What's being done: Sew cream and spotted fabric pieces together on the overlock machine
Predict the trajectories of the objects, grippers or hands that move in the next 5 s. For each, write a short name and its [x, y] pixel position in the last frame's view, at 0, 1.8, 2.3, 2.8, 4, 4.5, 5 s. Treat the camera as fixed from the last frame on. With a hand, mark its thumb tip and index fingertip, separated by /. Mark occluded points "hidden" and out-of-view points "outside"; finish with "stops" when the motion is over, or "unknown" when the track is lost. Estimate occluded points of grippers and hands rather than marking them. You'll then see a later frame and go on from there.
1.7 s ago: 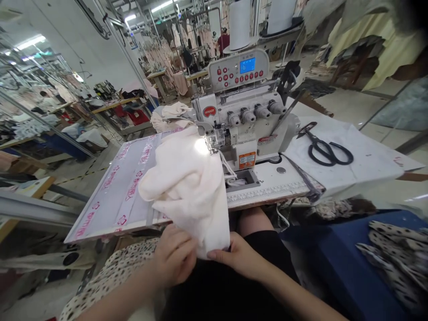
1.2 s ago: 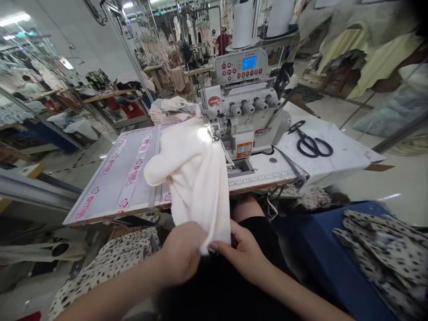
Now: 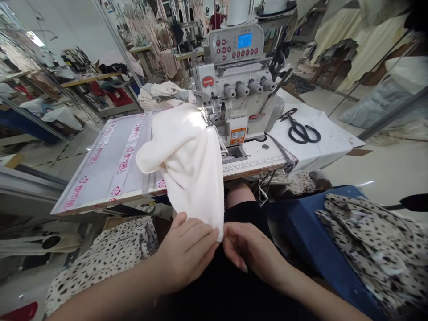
cream and spotted fleece hood: [187, 165] [181, 151] [176, 133] [170, 121] [168, 115] [166, 112] [159, 114]
right hand: [228, 223]/[226, 254] [225, 182]/[218, 190] [221, 153]/[213, 159] [216, 138]/[209, 137] [216, 142]/[210, 142] [213, 134]/[206, 136] [226, 152]/[221, 150]

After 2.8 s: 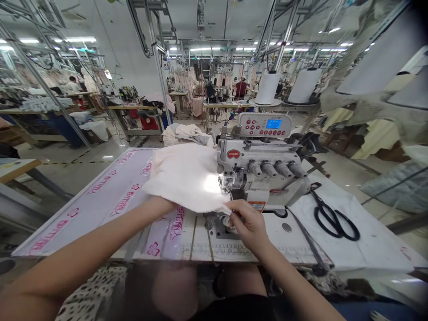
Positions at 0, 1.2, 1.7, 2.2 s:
cream and spotted fleece hood: [186, 178] [186, 176] [185, 172] [177, 167]
left hand: [194, 191]/[193, 186] [218, 217]/[226, 215] [216, 205]/[223, 205] [211, 174]/[215, 177]
right hand: [233, 213]/[225, 211] [233, 220]/[225, 220] [231, 209]/[222, 209] [240, 228]/[235, 222]

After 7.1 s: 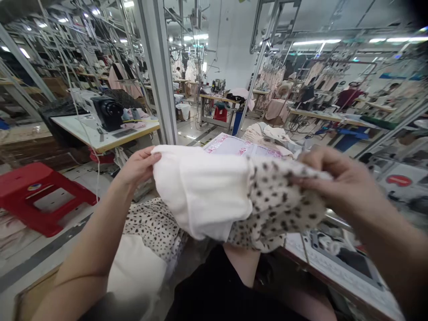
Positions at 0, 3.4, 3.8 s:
left hand: [163, 155]/[166, 151] [271, 308]/[296, 297] unknown
right hand: [275, 181]/[286, 178] outside unknown

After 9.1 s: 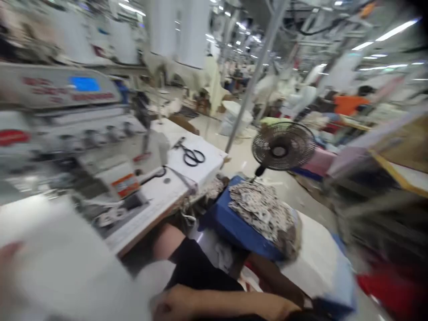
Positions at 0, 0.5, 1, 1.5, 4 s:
long cream fabric piece: [70, 263] [84, 273] [104, 287] [132, 307] [132, 307]
spotted fabric piece with white-trimmed ears: hidden hidden hidden [222, 284] [208, 297]
right hand: outside/[161, 318] [226, 232]/[224, 232] unknown

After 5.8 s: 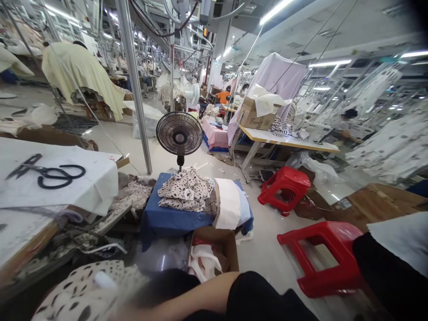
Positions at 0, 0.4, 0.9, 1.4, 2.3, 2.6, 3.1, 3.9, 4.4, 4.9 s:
spotted fabric piece with white-trimmed ears: hidden outside outside outside outside outside outside outside [62, 318] outside

